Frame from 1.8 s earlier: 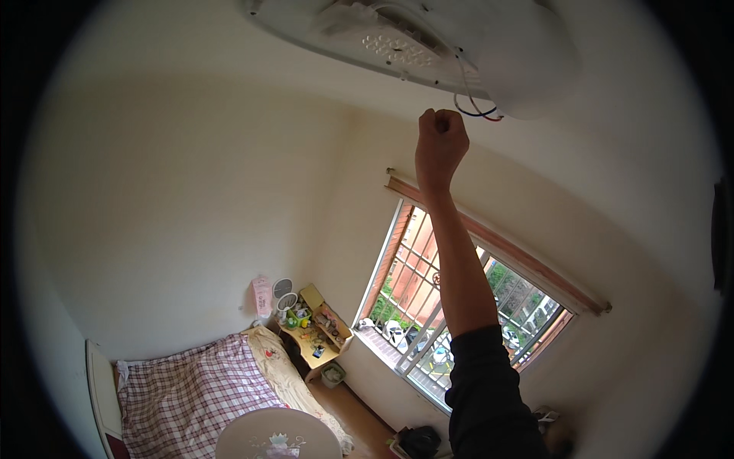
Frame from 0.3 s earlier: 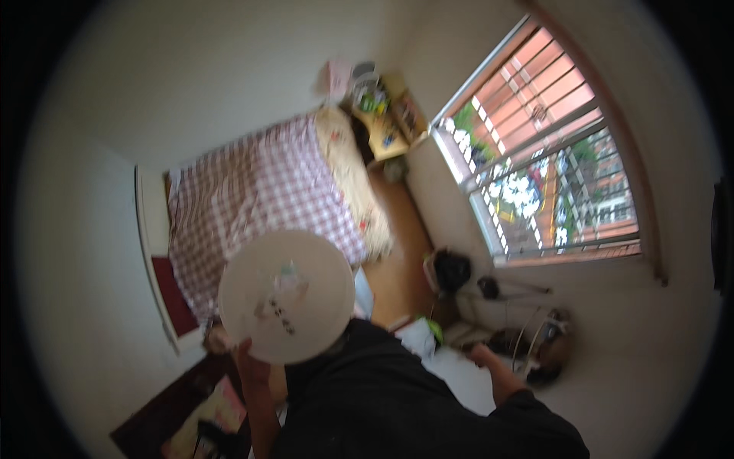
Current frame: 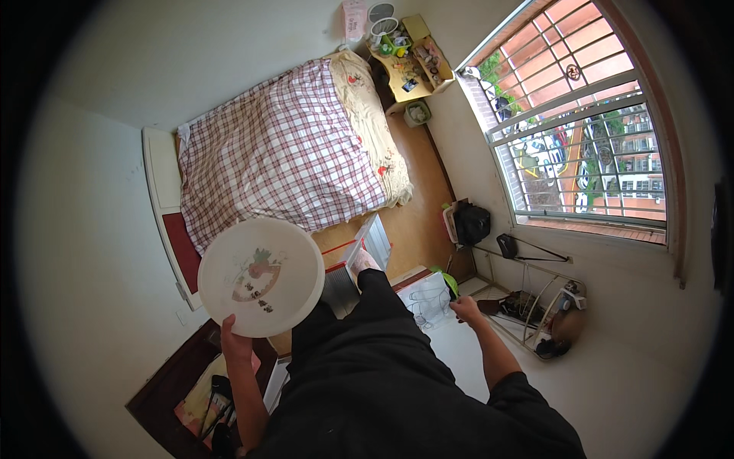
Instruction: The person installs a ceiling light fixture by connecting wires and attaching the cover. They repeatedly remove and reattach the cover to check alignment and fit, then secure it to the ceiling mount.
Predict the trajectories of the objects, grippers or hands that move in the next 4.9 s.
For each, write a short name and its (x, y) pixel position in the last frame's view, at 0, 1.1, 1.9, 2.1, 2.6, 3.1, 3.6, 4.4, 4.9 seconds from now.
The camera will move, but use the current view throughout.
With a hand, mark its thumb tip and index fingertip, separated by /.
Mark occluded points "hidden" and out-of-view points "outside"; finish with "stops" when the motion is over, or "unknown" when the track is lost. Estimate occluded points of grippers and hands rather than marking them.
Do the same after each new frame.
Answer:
round white lamp cover with floral print: (262, 277) (280, 281) hidden hidden hidden hidden hidden (228, 216) (232, 207)
right hand: (451, 305)/(456, 313) (432, 277)/(436, 280) (350, 249)/(348, 251) (337, 244)/(339, 245) outside unknown

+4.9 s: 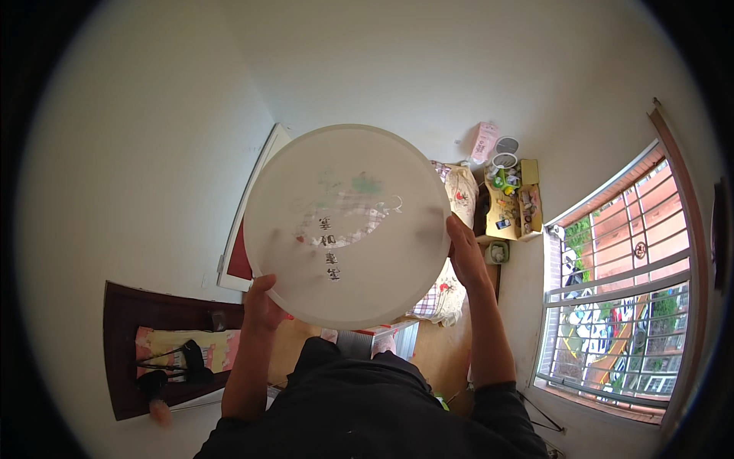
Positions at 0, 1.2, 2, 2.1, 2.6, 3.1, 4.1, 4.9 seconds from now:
round white lamp cover with floral print: (347, 226) (347, 230) (342, 264) (343, 268) (365, 260) (533, 347) (515, 378) (496, 319)
left hand: (271, 276)/(286, 243) (283, 293)/(286, 253) (284, 290)/(280, 274) (284, 291)/(280, 276) (299, 280)/(295, 273) (444, 273)/(439, 278) (502, 340)/(507, 339) (450, 357)/(474, 356)
right hand: (452, 219)/(430, 213) (456, 241)/(440, 236) (407, 281)/(405, 272) (404, 286)/(403, 277) (419, 313)/(424, 300) (562, 393)/(573, 378) (581, 380)/(606, 380) (543, 373)/(527, 352)

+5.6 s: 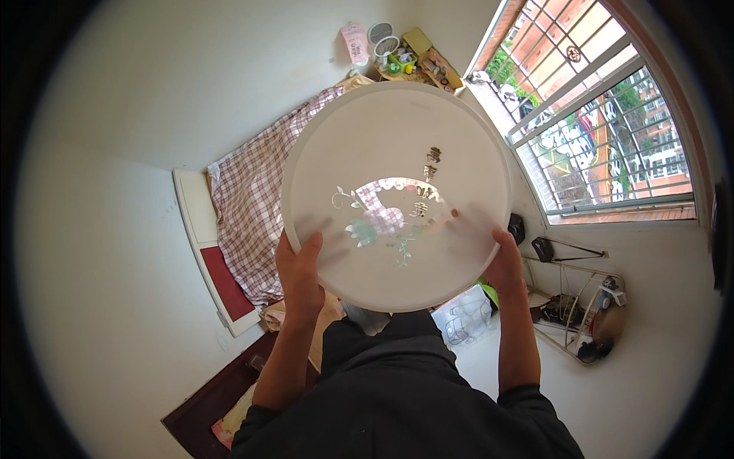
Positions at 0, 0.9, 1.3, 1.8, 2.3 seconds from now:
round white lamp cover with floral print: (397, 196) (369, 201) (372, 206) (372, 211) (337, 197)
left hand: (316, 234)/(310, 213) (296, 259)/(286, 235) (301, 261)/(291, 236) (303, 263)/(294, 237) (279, 256)/(269, 235)
right hand: (493, 227)/(475, 204) (388, 231)/(376, 213) (370, 189)/(357, 168) (372, 208)/(359, 192) (491, 246)/(491, 244)

